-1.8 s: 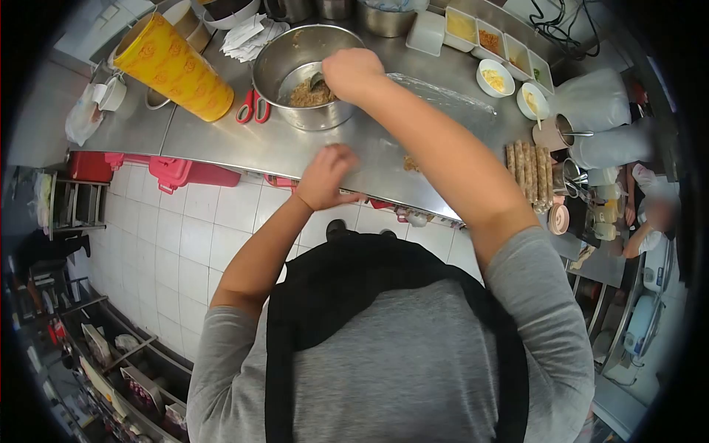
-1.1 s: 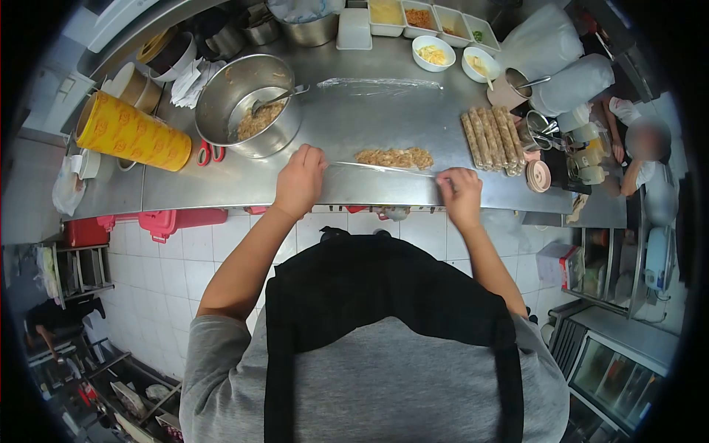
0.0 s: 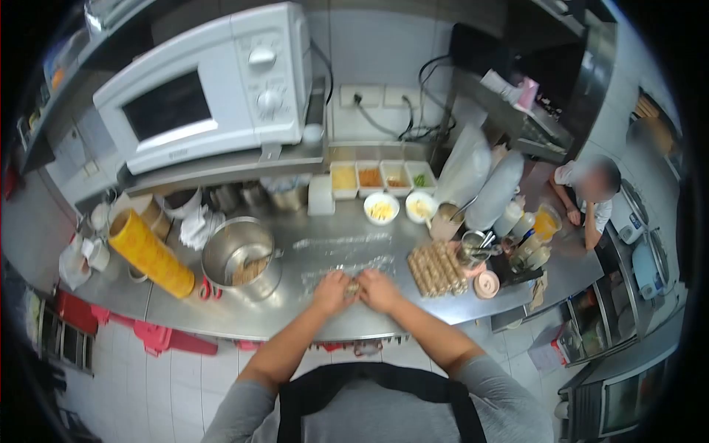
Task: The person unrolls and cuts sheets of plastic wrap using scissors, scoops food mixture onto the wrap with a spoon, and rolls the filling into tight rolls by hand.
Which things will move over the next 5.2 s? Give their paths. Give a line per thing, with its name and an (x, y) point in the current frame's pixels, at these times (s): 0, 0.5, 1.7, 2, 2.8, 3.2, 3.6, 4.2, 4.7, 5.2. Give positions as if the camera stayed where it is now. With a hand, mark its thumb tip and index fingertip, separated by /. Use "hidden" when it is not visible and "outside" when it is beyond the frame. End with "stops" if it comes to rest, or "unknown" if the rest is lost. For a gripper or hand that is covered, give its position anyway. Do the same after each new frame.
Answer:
plastic wrap sheet with filling: (353, 288) (369, 290) (346, 290) (334, 292) (360, 290) (372, 289) (378, 286) (352, 289) (342, 282) (341, 268)
left hand: (356, 298)/(351, 282) (360, 299)/(361, 284) (343, 300)/(346, 282) (334, 302)/(336, 277) (354, 303)/(351, 288) (366, 299)/(363, 284) (373, 298)/(372, 284) (333, 300)/(335, 287) (333, 288)/(332, 282) (332, 272)/(331, 266)
right hand: (359, 295)/(358, 282) (367, 294)/(365, 283) (357, 296)/(353, 285) (346, 299)/(343, 288) (361, 298)/(362, 287) (370, 297)/(370, 285) (376, 295)/(377, 285) (373, 294)/(366, 282) (360, 283)/(354, 276) (357, 273)/(354, 269)

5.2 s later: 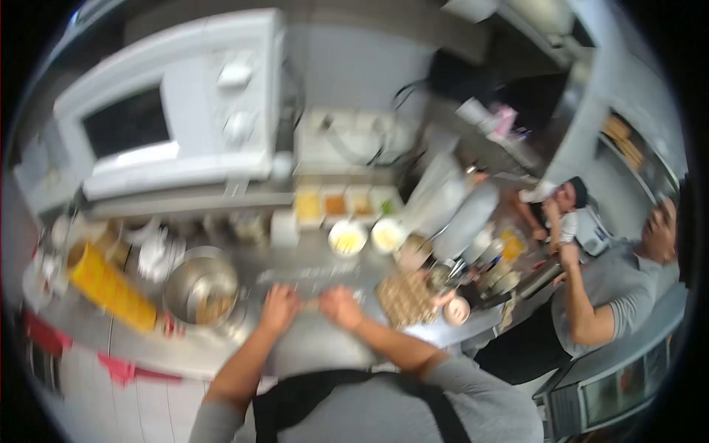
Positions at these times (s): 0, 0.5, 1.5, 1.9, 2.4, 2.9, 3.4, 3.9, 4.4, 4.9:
plastic wrap sheet with filling: (310, 305) (308, 291) (309, 270) (317, 324) (321, 330) (325, 354) (306, 273) (316, 303) (323, 344) (306, 271)
left hand: (300, 307)/(298, 301) (301, 297)/(301, 291) (278, 275)/(279, 270) (281, 334)/(279, 329) (284, 348)/(284, 344) (284, 364)/(286, 357) (275, 281)/(273, 279) (282, 315)/(279, 313) (288, 357)/(286, 350) (279, 279)/(278, 279)
right hand: (325, 307)/(321, 302) (321, 294)/(316, 285) (345, 267)/(343, 261) (356, 311)/(355, 309) (360, 324)/(362, 321) (367, 346)/(369, 344) (335, 269)/(338, 269) (350, 301)/(351, 299) (360, 337)/(360, 336) (332, 266)/(336, 266)

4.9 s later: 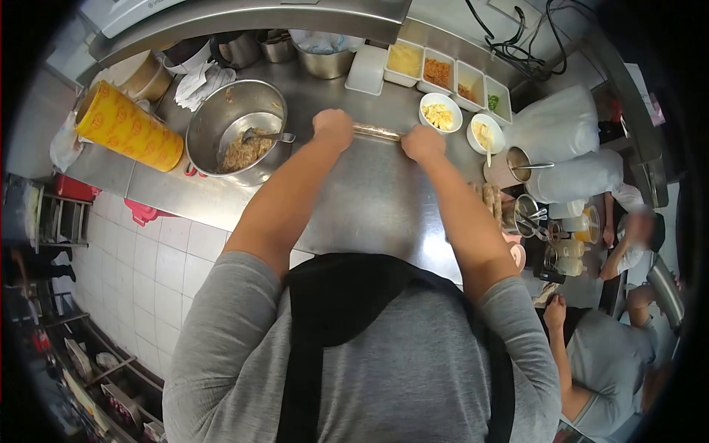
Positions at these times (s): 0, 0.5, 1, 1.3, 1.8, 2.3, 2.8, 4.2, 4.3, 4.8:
plastic wrap sheet with filling: (377, 133) (390, 135) (384, 132) (384, 129) (385, 127) (464, 200) (491, 216) (483, 209) (481, 206) (471, 209)
left hand: (340, 132)/(340, 131) (361, 146)/(362, 141) (367, 125)/(365, 124) (368, 123)/(368, 123) (363, 130)/(374, 118) (444, 176)/(462, 180) (478, 202)/(491, 205) (474, 207)/(485, 192) (473, 206)/(483, 191) (467, 216)/(467, 185)
right hand: (410, 138)/(414, 140) (403, 142)/(404, 141) (406, 130)/(406, 131) (402, 130)/(403, 129) (400, 133)/(398, 127) (463, 216)/(469, 205) (480, 237)/(488, 232) (480, 222)/(496, 201) (475, 218)/(492, 197) (472, 217)/(485, 190)

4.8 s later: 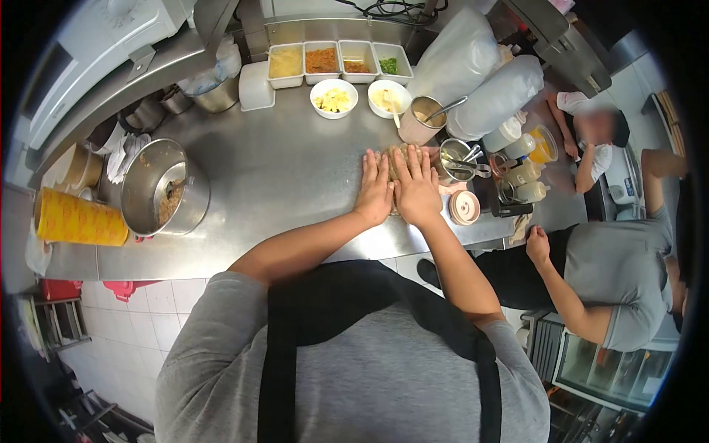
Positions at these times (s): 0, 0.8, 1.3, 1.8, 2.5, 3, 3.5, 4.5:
yellow plastic wrap roll: (82, 219) (79, 220) (85, 228) (80, 292) (277, 277) (299, 276) (300, 276) (312, 282)
left hand: (392, 184)/(380, 154) (80, 229)/(46, 231) (50, 262)/(35, 253) (50, 317)/(45, 322) (177, 291)/(187, 303) (214, 295)/(226, 299) (301, 275)/(291, 257) (265, 287)/(256, 282)
right hand: (396, 183)/(399, 151) (389, 189)/(393, 150) (257, 291)/(252, 256) (211, 323)/(208, 296) (346, 289)/(350, 269) (351, 294)/(349, 275) (332, 256)/(337, 251) (349, 258)/(354, 255)

